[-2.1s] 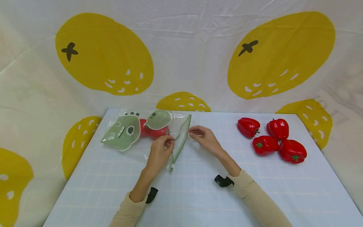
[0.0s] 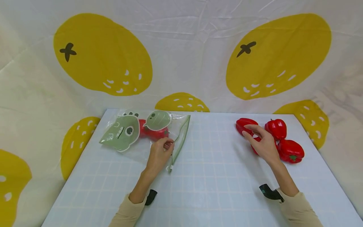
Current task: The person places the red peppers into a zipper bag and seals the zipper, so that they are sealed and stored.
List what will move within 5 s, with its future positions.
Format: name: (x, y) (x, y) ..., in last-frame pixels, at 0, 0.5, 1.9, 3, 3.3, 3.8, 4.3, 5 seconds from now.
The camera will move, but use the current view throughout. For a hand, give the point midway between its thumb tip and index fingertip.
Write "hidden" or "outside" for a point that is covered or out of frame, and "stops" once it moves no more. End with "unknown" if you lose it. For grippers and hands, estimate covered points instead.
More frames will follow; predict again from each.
red bell pepper: (263, 146) (263, 146) (260, 145) (245, 138) (238, 135) (228, 133) (216, 131) (199, 130)
right hand: (246, 131) (255, 139) (258, 144) (253, 133) (247, 131) (237, 128) (225, 127) (207, 126)

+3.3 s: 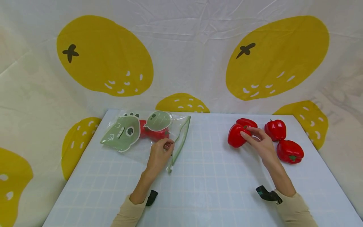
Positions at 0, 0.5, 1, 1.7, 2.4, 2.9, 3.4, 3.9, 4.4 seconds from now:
red bell pepper: (238, 136) (228, 133) (216, 132) (199, 131) (188, 132) (183, 135) (179, 136) (176, 136) (175, 137)
right hand: (247, 132) (237, 129) (225, 127) (207, 127) (195, 129) (188, 131) (185, 134) (182, 134) (179, 136)

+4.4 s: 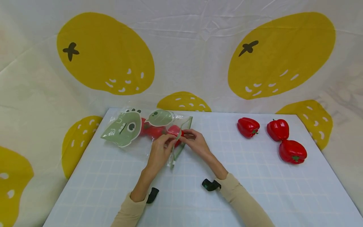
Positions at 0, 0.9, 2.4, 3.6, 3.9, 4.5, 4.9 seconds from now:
red bell pepper: (175, 136) (169, 133) (164, 132) stops
right hand: (180, 135) (177, 134) (186, 133) (219, 124) (229, 123) (247, 119) (252, 121)

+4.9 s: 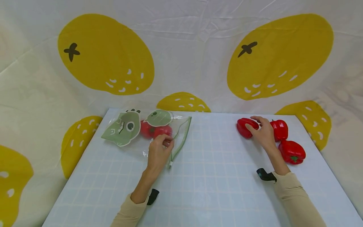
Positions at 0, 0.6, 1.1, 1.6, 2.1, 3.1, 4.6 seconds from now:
red bell pepper: (248, 127) (248, 128) (244, 128) (235, 128) (225, 129) (203, 132) (180, 141)
right hand: (251, 121) (251, 126) (249, 126) (242, 126) (232, 127) (209, 129) (184, 137)

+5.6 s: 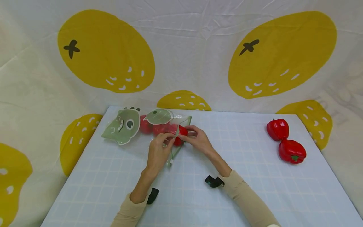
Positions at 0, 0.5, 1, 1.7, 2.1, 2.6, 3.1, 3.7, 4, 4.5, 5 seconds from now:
red bell pepper: (177, 135) (174, 133) (169, 136) (159, 140) (156, 140) stops
right hand: (182, 132) (180, 131) (177, 135) (171, 139) (169, 139) (178, 140) (188, 137) (201, 135) (208, 134) (219, 132) (232, 130)

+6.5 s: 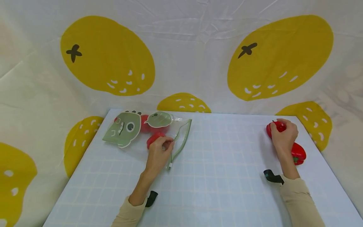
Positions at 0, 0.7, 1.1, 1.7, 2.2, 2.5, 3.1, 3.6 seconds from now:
red bell pepper: (277, 131) (277, 130) (276, 130) (276, 130) (272, 130) (267, 130) (255, 130) (247, 131)
right hand: (278, 121) (281, 122) (277, 123) (275, 124) (274, 125) (271, 125) (260, 124) (253, 126)

